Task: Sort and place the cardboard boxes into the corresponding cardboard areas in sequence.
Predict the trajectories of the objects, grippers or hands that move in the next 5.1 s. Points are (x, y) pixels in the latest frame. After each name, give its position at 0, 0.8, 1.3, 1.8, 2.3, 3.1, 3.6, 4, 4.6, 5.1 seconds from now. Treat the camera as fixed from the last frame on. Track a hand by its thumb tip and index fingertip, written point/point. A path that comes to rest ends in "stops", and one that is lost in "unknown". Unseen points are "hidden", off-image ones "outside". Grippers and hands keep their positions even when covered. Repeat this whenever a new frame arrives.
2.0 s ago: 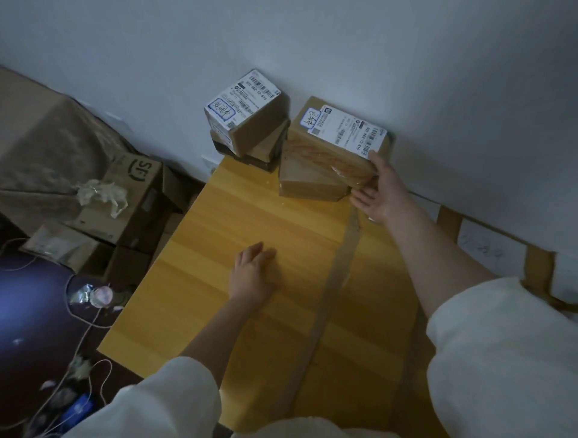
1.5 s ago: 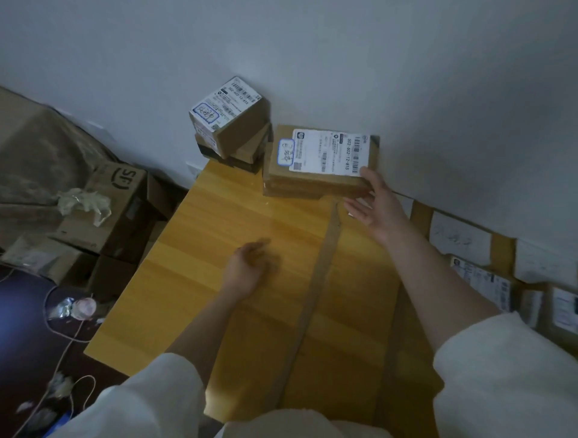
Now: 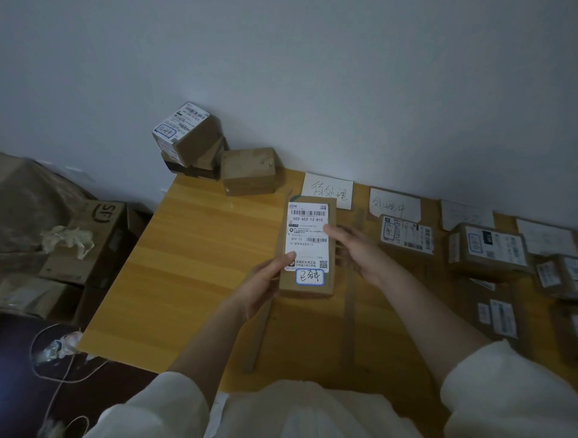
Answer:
long cardboard box with orange tape and white label: (307, 247) (370, 267) (481, 314) (498, 319) (506, 319) stops
brown cardboard box with black 15H mark on its label: (248, 171) (248, 171) (248, 171) (248, 171) (248, 171) (248, 171) (248, 168) (248, 168) (248, 201) (262, 245)
left hand: (296, 259)/(303, 263) (364, 277)/(364, 283) (438, 319)/(425, 317) (444, 328)/(432, 325) (427, 319)/(418, 316) (246, 230)/(245, 228) (223, 189)/(215, 185) (226, 175)/(222, 175) (198, 197)/(215, 201) (204, 236)/(227, 240)
right hand: (319, 228)/(320, 229) (383, 270)/(378, 266) (504, 323)/(490, 317) (532, 325)/(523, 323) (511, 284)/(502, 282) (285, 221)/(291, 222) (270, 168)/(284, 170) (267, 166)/(272, 173) (277, 178)/(276, 201) (282, 242)/(286, 249)

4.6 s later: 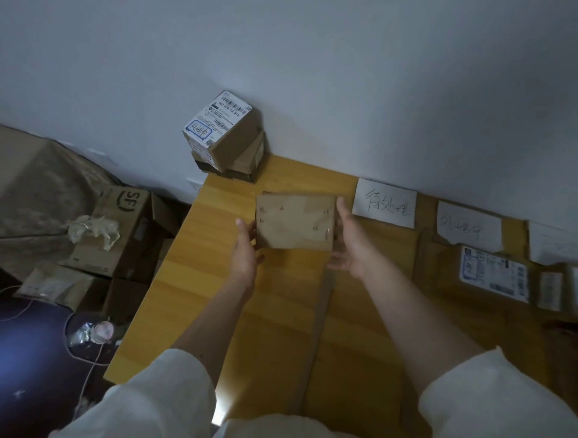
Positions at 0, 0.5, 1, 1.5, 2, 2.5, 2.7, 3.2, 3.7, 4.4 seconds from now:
brown cardboard box with black 15H mark on its label: (296, 221) (316, 281) (339, 296) (345, 290) (338, 291) (350, 279) (353, 295) (373, 291) (392, 245) (392, 236)
left hand: (239, 220)/(256, 219) (249, 275)/(273, 273) (301, 292)/(317, 284) (298, 300)/(313, 279) (286, 287)/(309, 286) (342, 320)/(339, 299) (338, 323)/(345, 320) (301, 304)/(293, 291) (277, 294)/(273, 261) (272, 290)/(267, 258)
right hand: (339, 199)/(329, 220) (351, 295)/(346, 290) (366, 341)/(372, 294) (406, 291)/(390, 296) (396, 315)/(373, 316) (385, 329)/(365, 317) (388, 333)/(370, 325) (384, 317)/(373, 321) (382, 245)/(382, 261) (340, 255)/(334, 271)

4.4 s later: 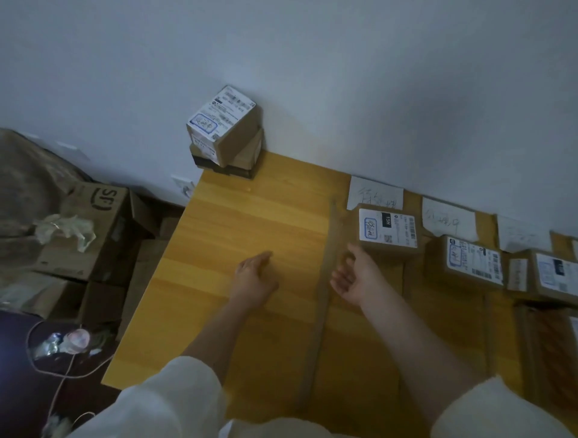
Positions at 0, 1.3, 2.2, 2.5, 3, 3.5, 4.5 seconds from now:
small tall cardboard box with white label covering its top: (224, 124) (220, 125) (281, 189) (315, 226) (400, 281) (479, 352) (523, 348)
left hand: (277, 282)/(270, 252) (225, 266)/(218, 231) (239, 228)/(249, 227) (285, 235)/(294, 232) (371, 283)/(363, 275) (435, 333)/(426, 324) (388, 353)/(367, 339)
right hand: (344, 246)/(337, 261) (212, 132)/(227, 157) (304, 202)/(296, 215) (337, 237)/(319, 244) (411, 289)/(382, 286) (462, 333)/(426, 330) (487, 328)/(474, 333)

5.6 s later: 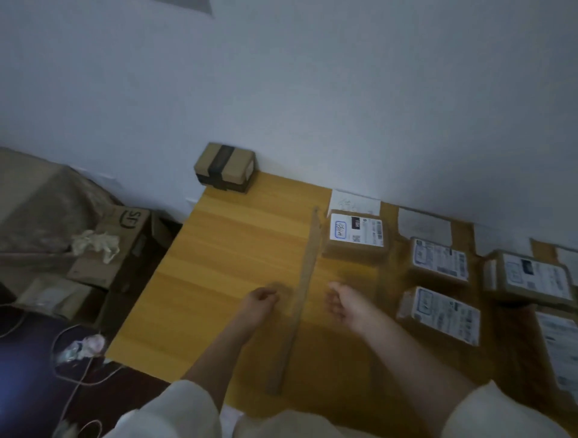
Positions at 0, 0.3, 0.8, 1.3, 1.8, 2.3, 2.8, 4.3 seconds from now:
flat cardboard box with black tape stripe: (226, 167) (226, 167) (226, 167) (224, 169) (226, 176) (233, 187) (282, 229) (366, 293)
left hand: (277, 297)/(277, 297) (226, 254)/(226, 253) (202, 199)/(195, 194) (205, 197)/(199, 194) (207, 201)/(201, 198) (221, 187)/(227, 198) (264, 236)/(277, 240) (322, 269)/(308, 260)
right hand: (327, 285)/(323, 289) (269, 214)/(270, 218) (233, 169)/(240, 154) (219, 182)/(239, 156) (223, 191)/(243, 152) (229, 206)/(258, 152) (308, 223)/(315, 230) (400, 309)/(414, 274)

